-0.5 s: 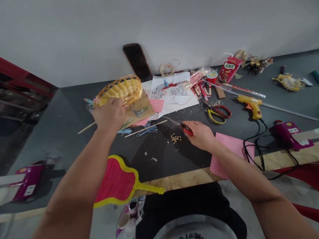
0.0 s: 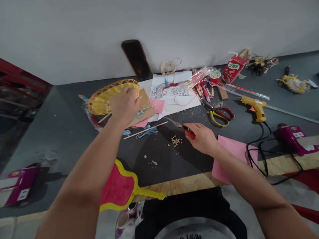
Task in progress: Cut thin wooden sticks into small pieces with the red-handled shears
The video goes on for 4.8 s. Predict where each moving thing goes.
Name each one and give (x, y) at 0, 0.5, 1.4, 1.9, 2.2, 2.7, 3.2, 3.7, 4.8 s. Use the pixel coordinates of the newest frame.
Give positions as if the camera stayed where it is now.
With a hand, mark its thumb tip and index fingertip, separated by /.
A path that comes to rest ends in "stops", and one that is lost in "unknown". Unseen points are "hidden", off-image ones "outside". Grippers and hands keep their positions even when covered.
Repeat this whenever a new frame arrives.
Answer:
red-handled shears: (183, 128) (191, 116) (191, 115) (200, 109) (190, 115) (192, 114) (197, 116) (193, 117) (181, 128)
thin wooden stick: (110, 114) hidden hidden (145, 137) (146, 136) (149, 134) (160, 141) (162, 144) (152, 133)
right hand: (189, 134)/(183, 126) (193, 127)/(190, 117) (193, 126)/(195, 121) (198, 120)/(204, 123) (191, 125)/(195, 126) (190, 127)/(195, 128) (195, 120)/(194, 123) (192, 123)/(192, 126) (192, 141)/(184, 136)

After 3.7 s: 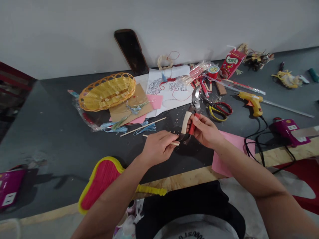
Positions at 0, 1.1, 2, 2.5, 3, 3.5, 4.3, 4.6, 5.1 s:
red-handled shears: (193, 112) (181, 123) (176, 130) (177, 131) (177, 132) (177, 132) (177, 132) (178, 133) (178, 131)
thin wooden stick: (161, 139) (151, 128) (150, 130) (152, 131) (152, 130) (153, 133) hidden hidden hidden
left hand: (177, 141)/(179, 138) (156, 123)/(158, 119) (157, 124)/(162, 125) (158, 125)/(163, 128) (159, 125)/(160, 128) (161, 127)/(161, 131) (162, 127)/(162, 131) (163, 129)/(161, 133) (166, 128)/(163, 129)
right hand: (193, 117)/(192, 120) (191, 136)/(184, 131) (184, 140)/(179, 138) (185, 139)/(177, 124) (188, 140)/(177, 127) stops

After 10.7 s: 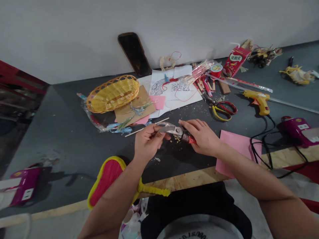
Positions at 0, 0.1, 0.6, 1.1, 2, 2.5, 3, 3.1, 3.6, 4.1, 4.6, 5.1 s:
right hand: (191, 139)/(179, 123) (191, 140)/(179, 124) (191, 139)/(179, 125) (191, 140)/(178, 124) (192, 140)/(178, 125) (191, 142)/(179, 129) (191, 143)/(177, 129) (191, 141)/(178, 126) (190, 142)/(178, 127) (191, 140)/(178, 124) (190, 143)/(178, 128) (190, 144)/(177, 131)

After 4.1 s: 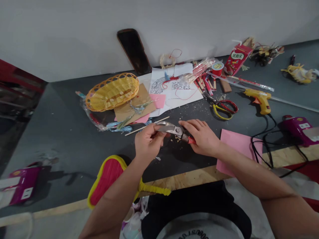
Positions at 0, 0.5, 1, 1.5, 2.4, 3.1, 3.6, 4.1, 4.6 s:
red-handled shears: (179, 131) (180, 134) (180, 134) (180, 132) (194, 115) (190, 120) (188, 122) (211, 108) (190, 117)
thin wooden stick: hidden hidden hidden hidden (157, 140) (159, 141) (166, 143) (151, 133) (150, 140)
left hand: (166, 129)/(166, 133) (168, 130)/(169, 132) (165, 131)/(167, 136) (166, 128)/(169, 130) (176, 134)/(177, 136) (178, 137)/(178, 137) (182, 140)/(183, 141) (164, 128)/(165, 127) (163, 126)/(160, 122)
right hand: (192, 139)/(179, 123) (191, 142)/(178, 127) (191, 143)/(178, 130) (192, 139)/(179, 122) (187, 131)/(187, 122) (185, 134)/(183, 128) (183, 140)/(182, 132) (201, 115)/(199, 107) (190, 126)/(195, 129)

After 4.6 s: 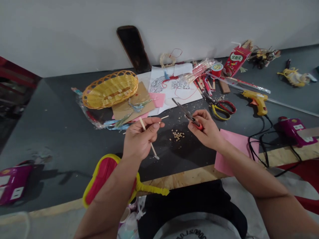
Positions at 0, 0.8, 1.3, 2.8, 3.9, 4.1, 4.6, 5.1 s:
red-handled shears: (189, 116) (180, 126) (184, 118) (176, 126) (176, 132) stops
thin wooden stick: (149, 139) (149, 137) (155, 129) (149, 127) (155, 133) (155, 133) (155, 134) (155, 136)
left hand: (162, 124)/(160, 121) (160, 123)/(156, 119) (169, 131)/(168, 130) (157, 121)/(159, 120) (163, 127)/(166, 130) (164, 128)/(166, 130) (163, 128)/(166, 130) (164, 131)/(167, 130)
right hand: (189, 125)/(194, 129) (188, 131)/(185, 127) (186, 128)/(187, 125) (186, 135)/(180, 132) (182, 141)/(176, 122) (187, 140)/(176, 122) (189, 140)/(176, 123) (190, 140)/(176, 122)

